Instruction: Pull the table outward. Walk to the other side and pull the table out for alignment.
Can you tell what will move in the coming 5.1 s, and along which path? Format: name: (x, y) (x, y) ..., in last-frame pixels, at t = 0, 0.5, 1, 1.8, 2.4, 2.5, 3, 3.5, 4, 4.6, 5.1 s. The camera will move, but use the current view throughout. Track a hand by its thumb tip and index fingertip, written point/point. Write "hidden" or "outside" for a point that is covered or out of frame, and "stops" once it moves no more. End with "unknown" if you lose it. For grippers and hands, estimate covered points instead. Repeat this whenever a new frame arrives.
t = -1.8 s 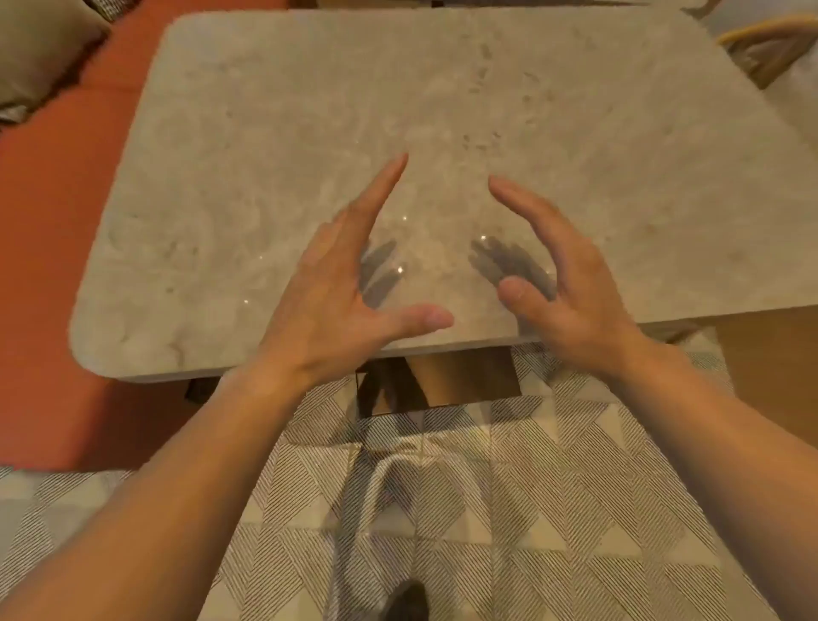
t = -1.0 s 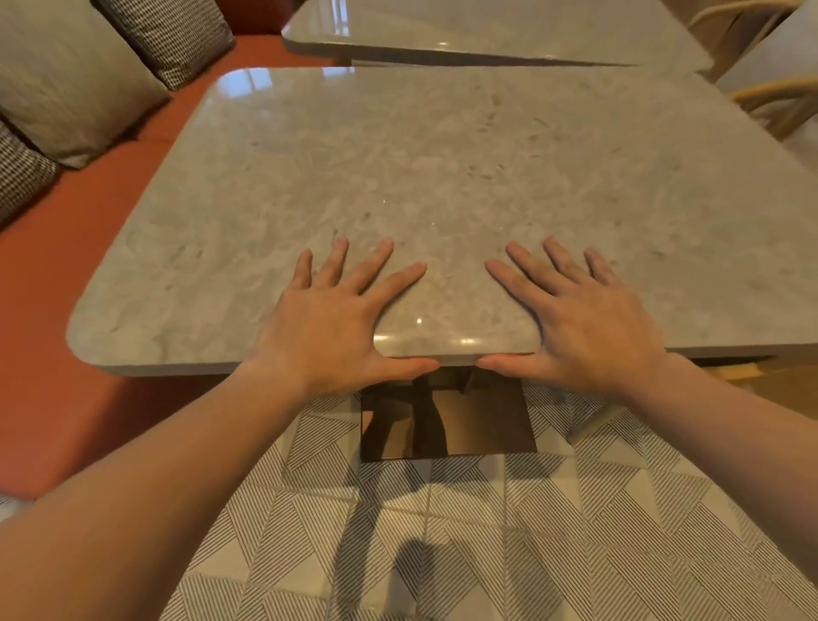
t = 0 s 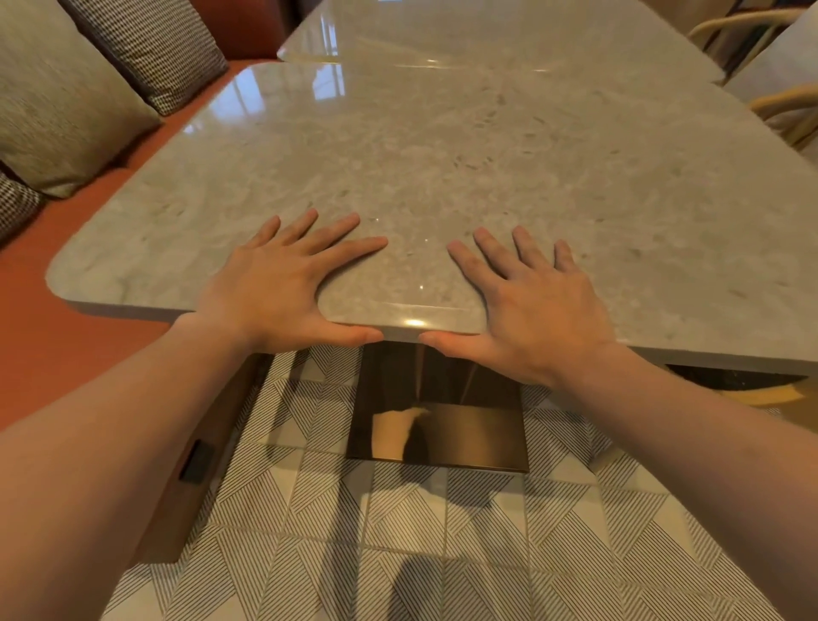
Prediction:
gray marble-top table: (467, 166) (469, 165) (484, 164) (484, 164) (484, 164) (484, 164) (484, 164) (484, 164) (558, 170) (634, 138) (746, 89)
left hand: (380, 335)/(386, 228) (379, 336)/(388, 237) outside unknown
right hand: (423, 333)/(451, 237) (421, 333)/(452, 240) outside unknown

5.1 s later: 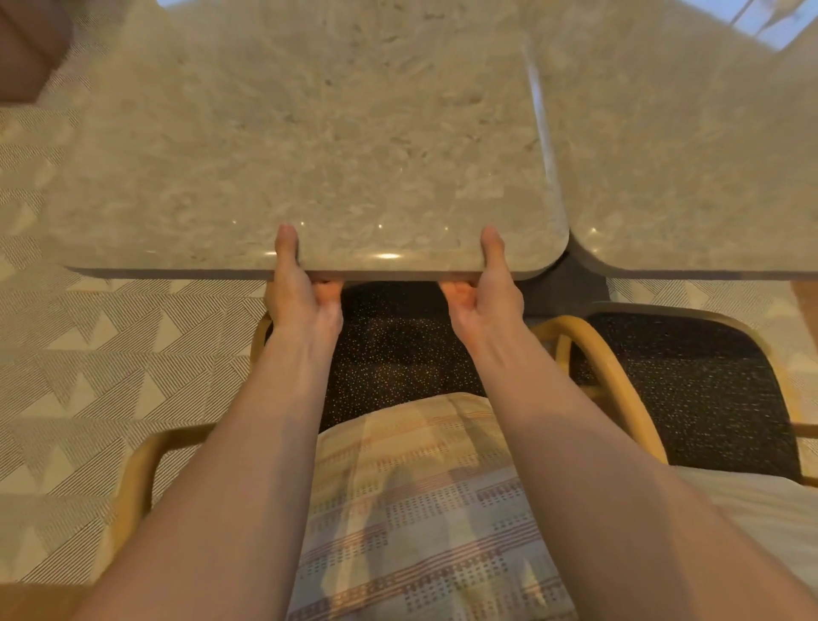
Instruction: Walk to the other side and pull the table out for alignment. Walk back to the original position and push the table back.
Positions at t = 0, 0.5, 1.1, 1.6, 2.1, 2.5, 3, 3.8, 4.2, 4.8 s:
right hand: (470, 229)/(476, 247) outside/(705, 74) unknown

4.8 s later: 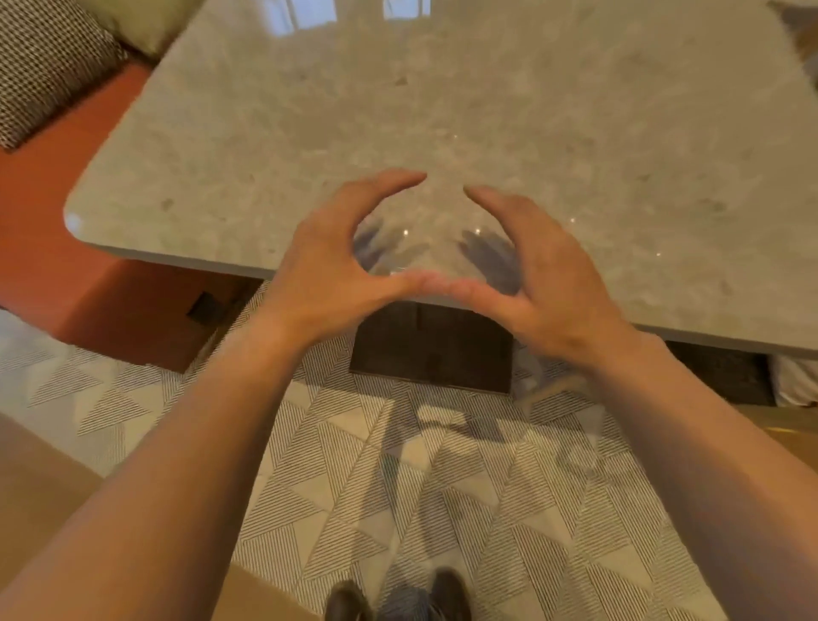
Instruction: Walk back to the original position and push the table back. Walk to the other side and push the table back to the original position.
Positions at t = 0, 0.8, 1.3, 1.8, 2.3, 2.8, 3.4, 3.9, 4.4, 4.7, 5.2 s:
gray marble-top table: (467, 102) (451, 101) (454, 103) (461, 80) (464, 82) (440, 84) stops
left hand: (466, 282)/(432, 166) (414, 293)/(418, 183) (382, 256)/(399, 159) (355, 219)/(380, 123) (353, 215)/(377, 125) outside unknown
right hand: (441, 281)/(466, 192) (434, 293)/(461, 205) (403, 262)/(436, 172) (373, 222)/(415, 144) (371, 220)/(415, 144) outside unknown

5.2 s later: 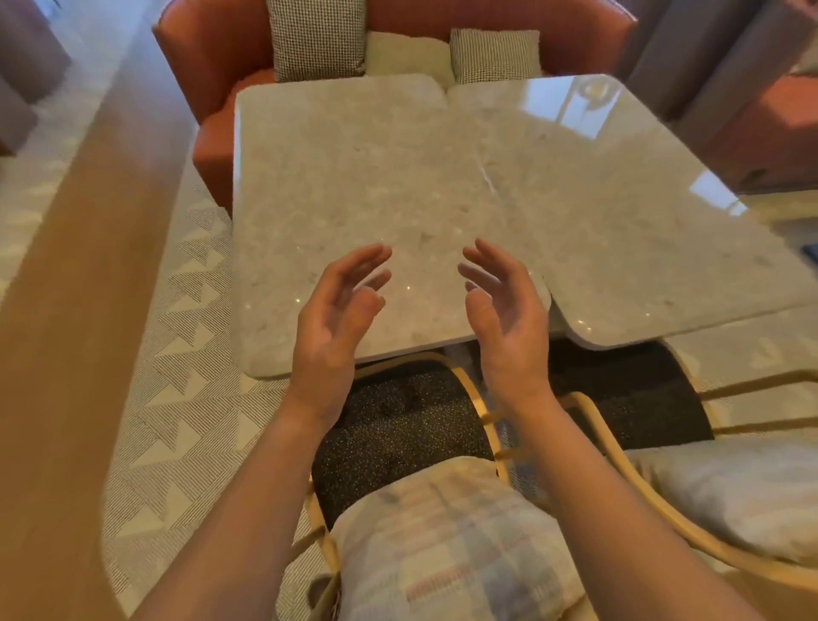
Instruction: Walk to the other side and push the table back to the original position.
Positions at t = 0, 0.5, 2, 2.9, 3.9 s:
gray marble-top table: (364, 198) (364, 198) (365, 208) (368, 223) (370, 225)
left hand: (373, 268)/(372, 240) (408, 315)/(413, 310) (383, 365)/(371, 375) (392, 370)/(379, 379) (376, 352)/(376, 369)
right hand: (477, 278)/(482, 238) (485, 325)/(479, 330) (488, 347)/(488, 346) (495, 350)/(491, 351) (497, 342)/(492, 335)

